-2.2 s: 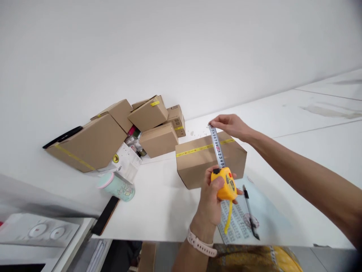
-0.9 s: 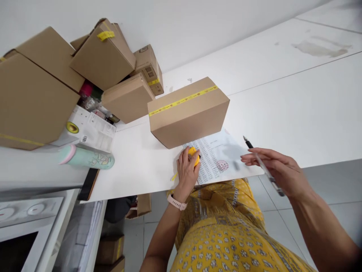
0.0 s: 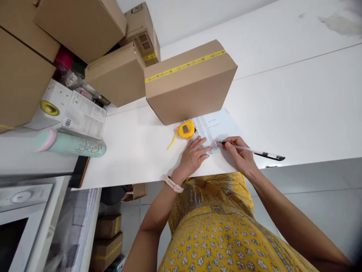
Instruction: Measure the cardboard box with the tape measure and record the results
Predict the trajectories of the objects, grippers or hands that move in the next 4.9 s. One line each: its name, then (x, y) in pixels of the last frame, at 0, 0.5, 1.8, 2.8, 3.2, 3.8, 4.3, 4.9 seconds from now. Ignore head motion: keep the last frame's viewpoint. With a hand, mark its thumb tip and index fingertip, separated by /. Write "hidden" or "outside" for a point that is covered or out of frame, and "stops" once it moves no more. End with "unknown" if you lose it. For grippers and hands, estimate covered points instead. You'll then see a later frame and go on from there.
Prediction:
black and clear pen: (252, 150) (245, 142) (240, 142) stops
left hand: (207, 154)/(212, 149) (220, 171)/(215, 155) stops
right hand: (225, 142)/(224, 143) (214, 144)/(220, 146) (212, 145)/(219, 150) stops

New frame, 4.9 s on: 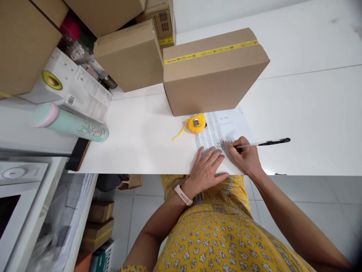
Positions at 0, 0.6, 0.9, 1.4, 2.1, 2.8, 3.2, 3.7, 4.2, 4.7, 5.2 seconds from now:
cardboard box with yellow tape stripe: (213, 72) (213, 72) (213, 72) (213, 72) (213, 72) (213, 72) (213, 72) (213, 72) (213, 72) (213, 72) (214, 81)
yellow tape measure: (197, 123) (197, 123) (197, 123) (197, 123) (197, 123) (197, 123) (198, 120) (224, 144) (171, 85) (146, 67) (171, 126)
black and clear pen: (259, 144) (257, 143) (258, 144) (259, 143) (259, 143) (276, 143) (280, 147) stops
left hand: (229, 174)/(224, 157) (229, 174)/(224, 157) (229, 173)/(224, 157) (229, 174)/(224, 157) (229, 173)/(224, 157) (215, 154)/(213, 147) (203, 129)/(197, 112) (229, 146)/(216, 125) (171, 78)/(165, 73) (141, 44)/(145, 57) (170, 120)/(156, 97)
right hand: (224, 143)/(233, 150) (225, 143)/(234, 150) (226, 143)/(235, 150) (227, 143)/(236, 150) (229, 144)/(236, 149) (260, 131)/(253, 124) (266, 130)/(258, 121) (255, 124)/(230, 140) (325, 17)/(299, 54) (281, 2)/(274, 27) (300, 77)/(273, 88)

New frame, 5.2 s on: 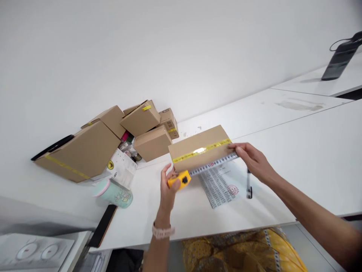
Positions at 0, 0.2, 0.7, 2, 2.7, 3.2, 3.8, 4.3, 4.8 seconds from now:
cardboard box with yellow tape stripe: (201, 151) (211, 167) (212, 176) (212, 176) (212, 176) (212, 176) (212, 176) (209, 174) (206, 173)
yellow tape measure: (181, 181) (191, 212) (173, 188) (165, 195) (167, 193) (167, 193) (212, 261) (225, 233) (225, 227)
left hand: (179, 177)/(171, 164) (189, 213)/(177, 190) (172, 181)/(167, 178) (161, 188)/(162, 188) (163, 184)/(165, 185) (166, 187)/(169, 184) (209, 268)/(216, 235) (212, 223)/(216, 212) (214, 212)/(219, 211)
right hand: (236, 147)/(232, 151) (252, 174)/(251, 179) (229, 138)/(235, 147) (224, 149)/(231, 157) (223, 150)/(222, 152) (223, 151)/(231, 158) (217, 133)/(219, 140) (218, 188)/(209, 178) (218, 156)/(208, 156)

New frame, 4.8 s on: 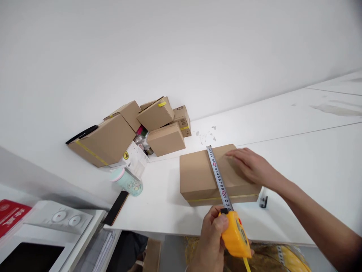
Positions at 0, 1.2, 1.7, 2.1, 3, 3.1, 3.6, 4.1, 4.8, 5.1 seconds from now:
cardboard box with yellow tape stripe: (218, 175) (218, 174) (219, 170) (219, 163) (217, 161) (217, 162) (217, 163) (222, 166) (221, 147) (221, 147)
yellow tape measure: (235, 233) (193, 224) (180, 191) (223, 226) (240, 236) (240, 235) (216, 230) (184, 195) (192, 168) (216, 217)
left hand: (224, 216)/(228, 215) (193, 225)/(185, 203) (176, 185)/(176, 180) (221, 224)/(218, 206) (245, 236)/(237, 220) (246, 236)/(238, 220) (213, 235)/(208, 205) (181, 192)/(180, 183) (193, 166)/(190, 160) (218, 227)/(216, 205)
right hand: (233, 159)/(222, 158) (263, 144)/(253, 147) (237, 152)/(235, 149) (229, 138)/(230, 142) (229, 140)/(214, 139) (229, 140)/(214, 139) (231, 139)/(220, 133) (244, 159)/(249, 142) (247, 148)/(251, 143) (275, 139)/(264, 136)

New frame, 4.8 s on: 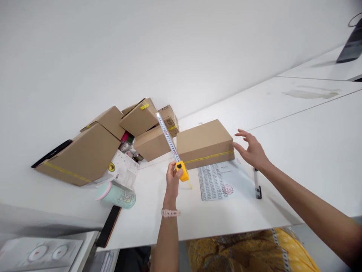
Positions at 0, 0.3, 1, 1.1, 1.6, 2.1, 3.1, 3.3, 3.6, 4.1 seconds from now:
yellow tape measure: (182, 171) (209, 222) (198, 156) (191, 139) (193, 142) stops
black and clear pen: (257, 183) (257, 183) (257, 183) (257, 183) (271, 181) (267, 183) (258, 189) (258, 189) (260, 191) (257, 192)
left hand: (183, 168)/(179, 163) (213, 230)/(210, 205) (208, 163)/(195, 143) (199, 145)/(191, 133) (206, 164)/(205, 156) (259, 237)/(233, 196) (256, 234)/(243, 205) stops
right hand: (232, 142)/(235, 136) (254, 132)/(245, 129) (249, 171)/(251, 170) (250, 173)/(256, 171) (269, 180)/(262, 177) unknown

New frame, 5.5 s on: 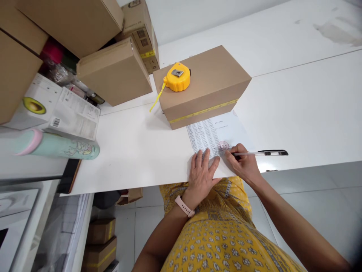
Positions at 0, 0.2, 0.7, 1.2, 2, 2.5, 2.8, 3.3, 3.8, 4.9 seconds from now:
black and clear pen: (256, 153) (256, 152) (256, 152) (257, 153) (258, 153) (258, 152) (258, 152) (258, 152) (259, 152) (261, 138)
right hand: (223, 151)/(231, 158) (224, 152)/(231, 158) (224, 151)/(232, 158) (224, 151)/(232, 158) (226, 151)/(233, 157) (226, 152)/(233, 158) (226, 151)/(233, 157) (226, 151)/(234, 157) (226, 150)/(234, 157) (258, 131)/(251, 126)

